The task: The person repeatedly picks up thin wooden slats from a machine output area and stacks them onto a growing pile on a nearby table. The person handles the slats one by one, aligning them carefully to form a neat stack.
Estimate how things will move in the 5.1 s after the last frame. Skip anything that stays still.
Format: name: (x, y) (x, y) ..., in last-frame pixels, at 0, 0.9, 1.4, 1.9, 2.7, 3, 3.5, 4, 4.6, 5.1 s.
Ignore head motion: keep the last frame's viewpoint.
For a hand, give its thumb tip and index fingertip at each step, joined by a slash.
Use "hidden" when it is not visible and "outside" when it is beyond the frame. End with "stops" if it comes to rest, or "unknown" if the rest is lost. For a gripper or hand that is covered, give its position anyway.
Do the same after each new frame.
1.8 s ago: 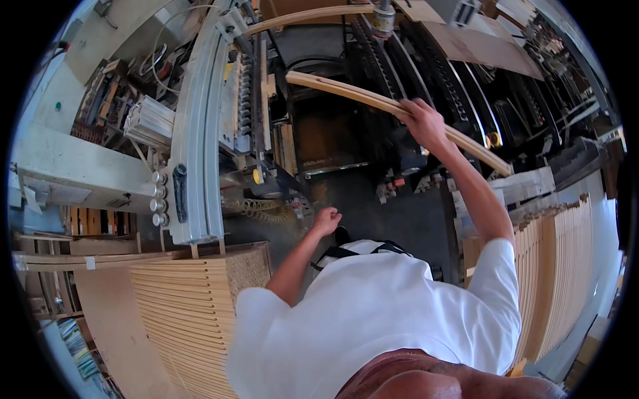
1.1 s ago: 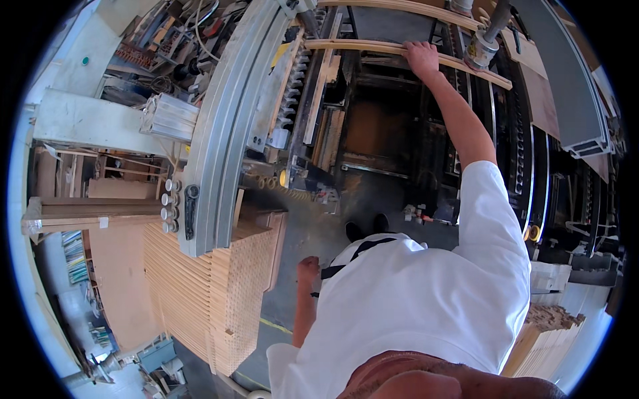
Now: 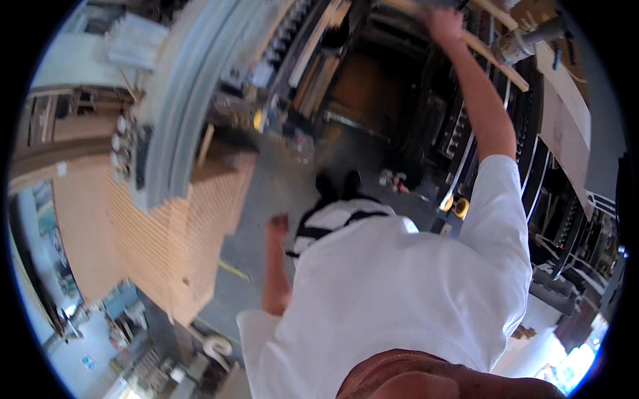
thin wooden slat: (441, 22) (432, 18) (444, 28) (444, 28) (444, 28) (444, 28) (435, 21) (425, 69) (313, 203) (270, 238)
thin wooden slat: hidden hidden hidden hidden hidden (403, 353) (423, 356) (490, 206) (437, 29) (430, 17)
left hand: (283, 215)/(285, 219) (277, 214)/(281, 217) (281, 196)/(283, 198) (323, 176)/(320, 178) (347, 205)/(345, 203) (394, 166)/(396, 159) (425, 29)/(423, 10) (422, 80)/(423, 66) (299, 214)/(295, 200) (273, 239)/(269, 236)
right hand: (425, 17)/(431, 12) (420, 14)/(425, 9) (385, 61)/(396, 48) (425, 320)/(434, 324) (387, 360)/(392, 362) (392, 360)/(394, 362) (404, 370)/(416, 370) (486, 248)/(498, 232) (432, 28)/(425, 19) (427, 14)/(423, 12)

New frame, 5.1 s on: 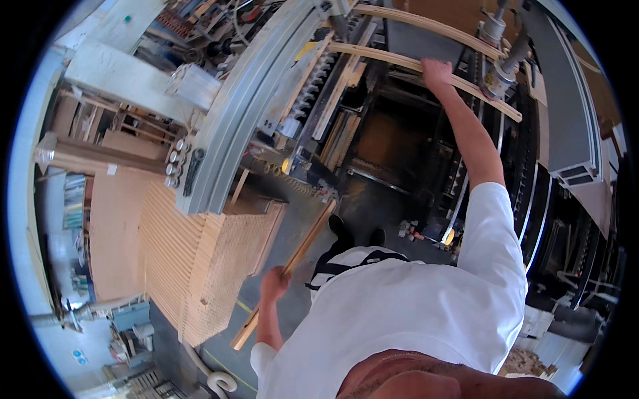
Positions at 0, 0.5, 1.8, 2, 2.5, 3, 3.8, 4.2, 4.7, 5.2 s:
thin wooden slat: (287, 271) (296, 268) (189, 314) (170, 309) (163, 273) (161, 269) hidden hidden hidden hidden
thin wooden slat: hidden hidden hidden hidden hidden hidden hidden hidden (414, 396) (453, 371)
left hand: (290, 275)/(287, 272) (300, 268)/(296, 265) (206, 326)/(209, 323) (176, 309)/(180, 307) (164, 267)/(169, 270) (166, 264)/(168, 266) (203, 306)/(186, 291) (275, 278)/(276, 259) (379, 222)/(384, 206) (422, 80)/(421, 58)
right hand: (429, 68)/(426, 66) (430, 67)/(428, 67) (352, 101)/(353, 91) (311, 191)/(308, 183) (362, 264)/(364, 257) (366, 287)/(369, 281) (352, 284)/(355, 276) (399, 341)/(408, 338) outside (436, 382)/(450, 382)

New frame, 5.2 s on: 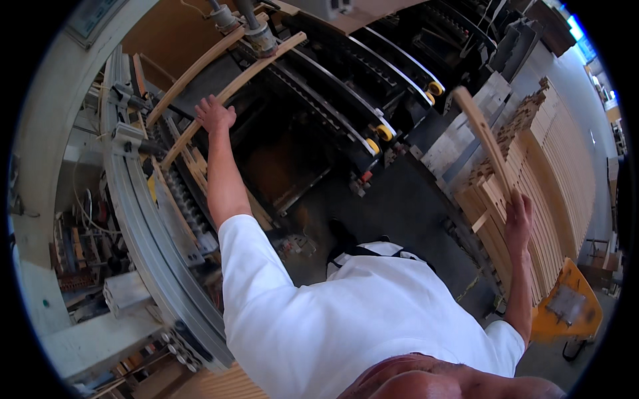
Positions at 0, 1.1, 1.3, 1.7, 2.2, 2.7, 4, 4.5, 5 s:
thin wooden slat: (226, 94) (310, 277) (313, 299) (331, 331) outside outside hidden hidden hidden
thin wooden slat: (506, 185) (226, 94) (224, 95) (225, 93) (225, 88) (225, 88) (225, 88) (225, 88) (224, 94)
thin wooden slat: hidden hidden hidden hidden hidden hidden hidden (519, 227) (527, 194)
left hand: (230, 107)/(211, 97) (322, 289)/(306, 284) (327, 306)/(315, 306) (349, 344)/(339, 342) outside outside (334, 260)/(325, 251) (296, 153)/(291, 147) (228, 104)/(214, 95)
right hand: (510, 204)/(514, 190) (222, 102)/(220, 97) (220, 104)/(219, 99) (220, 98)/(217, 97) (201, 165)/(197, 158) (313, 288)/(306, 287) (520, 234)/(525, 227) (528, 242)/(531, 238) (533, 218)/(537, 206)

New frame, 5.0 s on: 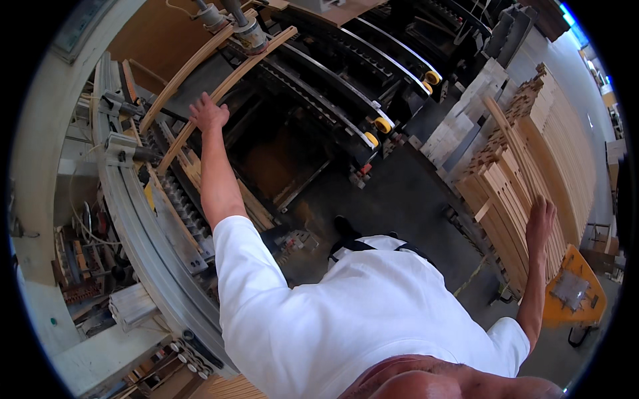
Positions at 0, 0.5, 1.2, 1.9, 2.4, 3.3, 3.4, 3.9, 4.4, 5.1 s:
thin wooden slat: (220, 92) (308, 185) (325, 295) (344, 335) outside outside hidden hidden hidden hidden
thin wooden slat: (530, 185) (323, 85) (226, 89) (222, 92) (230, 87) stops
left hand: (224, 101)/(210, 93) (323, 179)/(313, 168) (338, 306)/(324, 306) (366, 354)/(354, 353) outside outside outside (365, 298)/(360, 286) (480, 259)/(474, 254) (512, 231)/(502, 231)
right hand: (537, 209)/(540, 197) (342, 89)/(320, 79) (223, 93)/(221, 90) (216, 94)/(213, 89) (215, 197)/(209, 190) (365, 264)/(358, 258) (371, 269)/(363, 263) (441, 287)/(440, 277) (540, 294)/(540, 292) (540, 274)/(540, 269)

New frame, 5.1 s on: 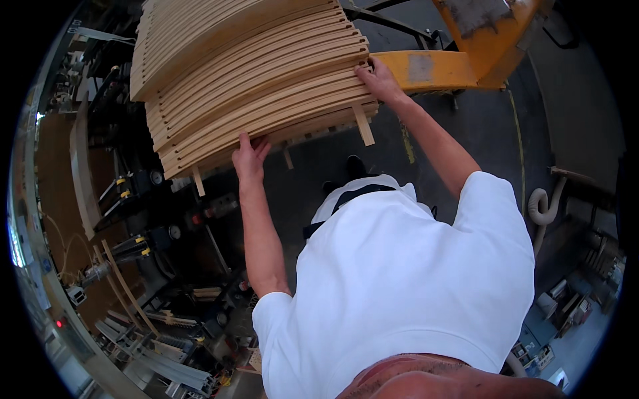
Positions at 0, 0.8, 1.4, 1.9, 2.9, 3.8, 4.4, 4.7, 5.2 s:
bundle of wooden slats: (265, 118) (265, 118) (261, 122) (258, 142) (238, 69) (259, 80) (256, 76) (260, 76) (258, 90)
left hand: (241, 132)/(253, 134) (242, 136)/(255, 134) (256, 133)/(267, 127) (256, 154)/(262, 147) (237, 60)/(268, 89) (249, 71)/(270, 84) (258, 67)/(272, 73) (263, 61)/(274, 66) (260, 78)/(273, 84)
right hand: (357, 67)/(361, 59) (364, 82)/(367, 73) (266, 123)/(279, 105) (260, 149)/(265, 126) (228, 66)/(249, 47) outside/(346, 0) (327, 11)/(330, 21) (329, 10)/(333, 20) (324, 20)/(330, 19)

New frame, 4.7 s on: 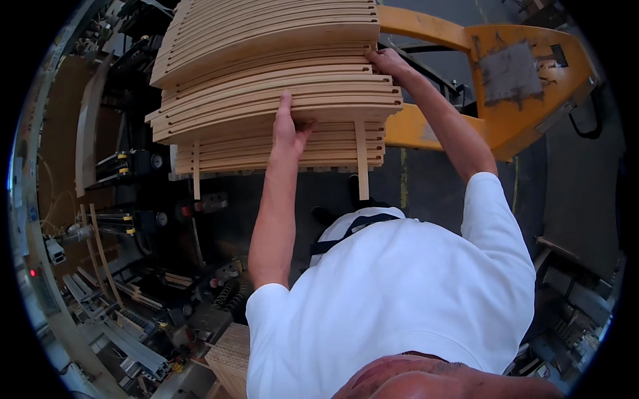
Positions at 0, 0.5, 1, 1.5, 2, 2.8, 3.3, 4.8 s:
bundle of wooden slats: (280, 100) (274, 114) (265, 109) (257, 127) (261, 129) (257, 134) (257, 136) hidden
thin wooden slat: hidden hidden hidden (247, 57) (242, 62) (235, 64) (258, 90) (108, 220)
left hand: (286, 93)/(296, 96) (279, 110)/(290, 114) (246, 105)/(263, 110) (247, 129)/(264, 129) (244, 135)/(261, 137) (245, 142)/(261, 143) (245, 139)/(262, 139) (145, 270)/(149, 271)
right hand: (365, 53)/(366, 63) (357, 66)/(363, 63) (238, 77)/(256, 69) (233, 99)/(254, 87) (239, 103)/(247, 82) (242, 71)/(242, 65) (232, 126)/(260, 102) (109, 218)/(104, 214)

